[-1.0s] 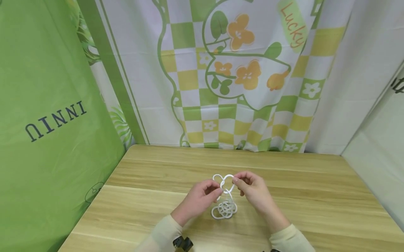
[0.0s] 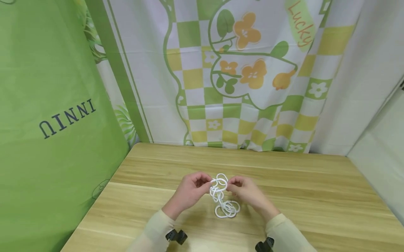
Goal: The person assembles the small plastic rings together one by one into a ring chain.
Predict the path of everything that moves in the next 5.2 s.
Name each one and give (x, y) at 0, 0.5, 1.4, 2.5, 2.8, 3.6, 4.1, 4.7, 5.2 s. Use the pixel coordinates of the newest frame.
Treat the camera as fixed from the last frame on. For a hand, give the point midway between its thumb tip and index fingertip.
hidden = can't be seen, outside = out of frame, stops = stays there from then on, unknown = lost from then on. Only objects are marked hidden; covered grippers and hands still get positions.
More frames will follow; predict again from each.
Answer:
white plastic ring chain: (223, 202) (223, 203) (224, 204) (227, 209) stops
white plastic ring: hidden hidden (228, 190) (231, 200) (231, 200) (232, 205) (237, 193) (230, 194) (225, 195)
left hand: (216, 183) (217, 186) (218, 187) (226, 193) (228, 194) (230, 195) (228, 200) (226, 192) (222, 193)
right hand: (229, 186) (226, 192) (234, 185) (237, 192) (235, 194) (238, 197) (244, 186) (237, 190) (237, 187)

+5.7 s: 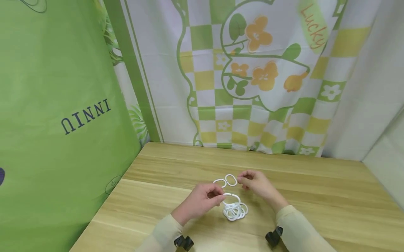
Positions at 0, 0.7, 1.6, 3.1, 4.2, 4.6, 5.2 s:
white plastic ring: (232, 200) (228, 200) (231, 199) (241, 201) (242, 201) hidden hidden
white plastic ring: (231, 180) (230, 179) (234, 183) (249, 198) (248, 196) (247, 192) (241, 189)
left hand: (227, 196) (224, 198) (227, 197) (238, 197) (239, 198) (239, 201) (238, 193)
right hand: (240, 178) (232, 173) (236, 177) (249, 189) (251, 188) (253, 184) (249, 185)

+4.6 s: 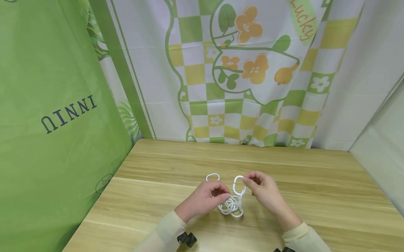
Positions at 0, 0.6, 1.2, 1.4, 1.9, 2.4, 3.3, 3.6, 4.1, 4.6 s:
white plastic ring chain: (232, 204) (231, 203) (225, 199) (222, 201) (218, 204) stops
white plastic ring: (239, 185) (233, 184) (216, 179) (213, 181) (210, 184) (211, 186) (212, 188) (213, 188) stops
white plastic ring: (213, 178) (213, 178) (213, 178) (213, 178) (213, 178) (212, 178) (214, 179) (215, 178) (216, 173) (222, 181)
left hand: (232, 195) (231, 188) (213, 179) (209, 181) (206, 183) (206, 185) (208, 186) (209, 187) (210, 187) (212, 188)
right hand: (246, 178) (241, 179) (236, 177) (228, 172) (219, 176) (221, 179) (222, 180) (222, 181) (223, 175) (227, 173)

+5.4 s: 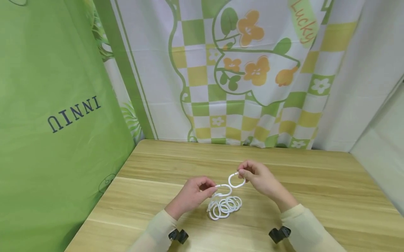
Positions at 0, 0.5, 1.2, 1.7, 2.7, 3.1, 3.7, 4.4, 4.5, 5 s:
white plastic ring chain: (223, 204) (226, 205) (227, 206) (229, 206) (230, 205) (240, 204) (268, 204) (285, 195) (281, 194) (263, 194)
white plastic ring: (237, 180) (237, 189) (238, 193) (240, 196) (250, 184) (266, 179) (312, 178) (359, 175) (354, 177) (331, 184)
left hand: (220, 188) (228, 189) (231, 189) (233, 189) (236, 194) (231, 195) (230, 210) (214, 208) (211, 207) (197, 195)
right hand: (241, 172) (239, 180) (239, 186) (240, 189) (252, 177) (269, 171) (316, 173) (363, 169) (361, 170) (334, 178)

